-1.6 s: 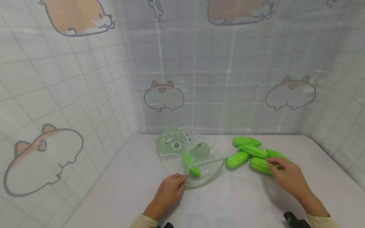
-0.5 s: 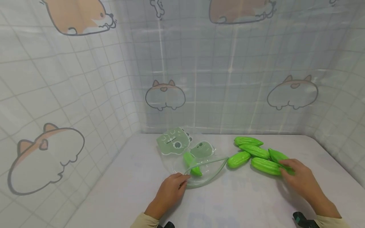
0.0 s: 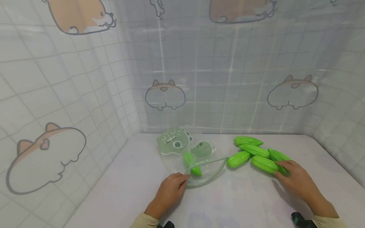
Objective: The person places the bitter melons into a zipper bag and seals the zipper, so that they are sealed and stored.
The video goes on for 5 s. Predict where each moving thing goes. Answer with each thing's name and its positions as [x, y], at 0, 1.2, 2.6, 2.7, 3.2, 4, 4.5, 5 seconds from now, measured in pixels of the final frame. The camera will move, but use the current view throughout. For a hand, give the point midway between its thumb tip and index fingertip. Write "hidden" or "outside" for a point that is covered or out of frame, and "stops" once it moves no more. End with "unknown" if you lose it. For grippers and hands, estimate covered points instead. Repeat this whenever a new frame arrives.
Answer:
green bitter melon: [266, 165] [266, 165] [260, 163] [259, 163] [256, 162] [247, 163] [243, 166] [239, 169]
right hand: [272, 170] [271, 169] [262, 165] [261, 165] [258, 166] [249, 168] [247, 168] [243, 171]

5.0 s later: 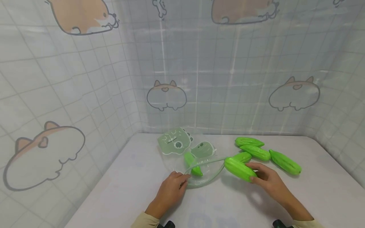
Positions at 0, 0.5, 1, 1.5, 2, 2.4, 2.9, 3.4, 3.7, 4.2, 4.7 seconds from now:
green bitter melon: [240, 170] [237, 172] [233, 174] [230, 175] [229, 174] [228, 176] [225, 178] [224, 178] [222, 177] [220, 175] [216, 173]
right hand: [243, 172] [240, 174] [236, 175] [233, 176] [232, 177] [230, 178] [227, 180] [225, 179] [224, 179] [220, 176] [215, 173]

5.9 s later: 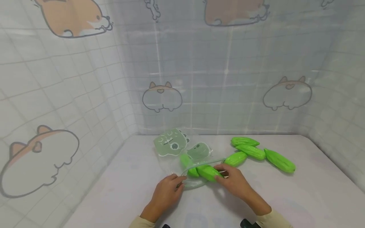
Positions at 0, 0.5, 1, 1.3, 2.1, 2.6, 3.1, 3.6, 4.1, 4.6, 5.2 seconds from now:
green bitter melon: [209, 172] [208, 172] [206, 172] [206, 172] [204, 171] [203, 170] [202, 168] [200, 166] stops
right hand: [209, 174] [209, 175] [208, 175] [208, 176] [206, 185] [204, 188] [200, 185] [199, 183] [197, 182] [195, 181] [206, 180]

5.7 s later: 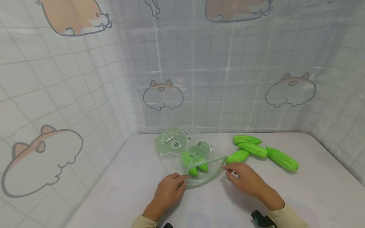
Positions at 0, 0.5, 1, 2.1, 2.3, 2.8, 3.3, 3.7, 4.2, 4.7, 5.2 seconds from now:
right hand: [221, 173] [234, 168] [249, 161] [283, 156] [286, 158] [286, 158] [286, 160] [286, 161] [288, 162] [291, 160] [289, 157]

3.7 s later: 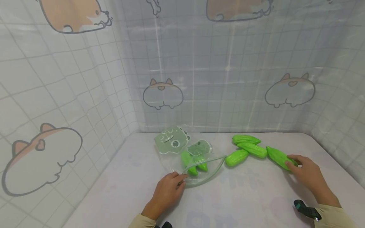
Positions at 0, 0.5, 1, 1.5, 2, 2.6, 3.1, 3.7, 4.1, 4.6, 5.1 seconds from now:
green bitter melon: [281, 158] [282, 158] [284, 157] [283, 155] [279, 152] [263, 153] [251, 155] [241, 159] [239, 161] [233, 168] [224, 174]
right hand: [285, 160] [287, 162] [290, 159] [288, 157] [283, 154] [266, 154] [252, 158] [244, 163] [242, 165] [236, 170] [228, 175]

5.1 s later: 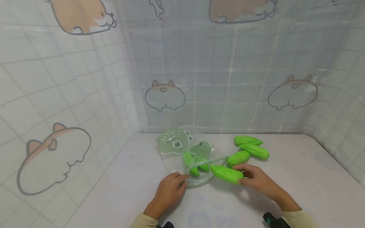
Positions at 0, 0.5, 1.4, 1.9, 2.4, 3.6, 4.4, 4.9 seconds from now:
green bitter melon: [227, 174] [220, 177] [215, 179] [211, 180] [209, 181] [205, 180] stops
right hand: [230, 176] [222, 178] [218, 182] [214, 183] [210, 185] [206, 184] [207, 190] [204, 193]

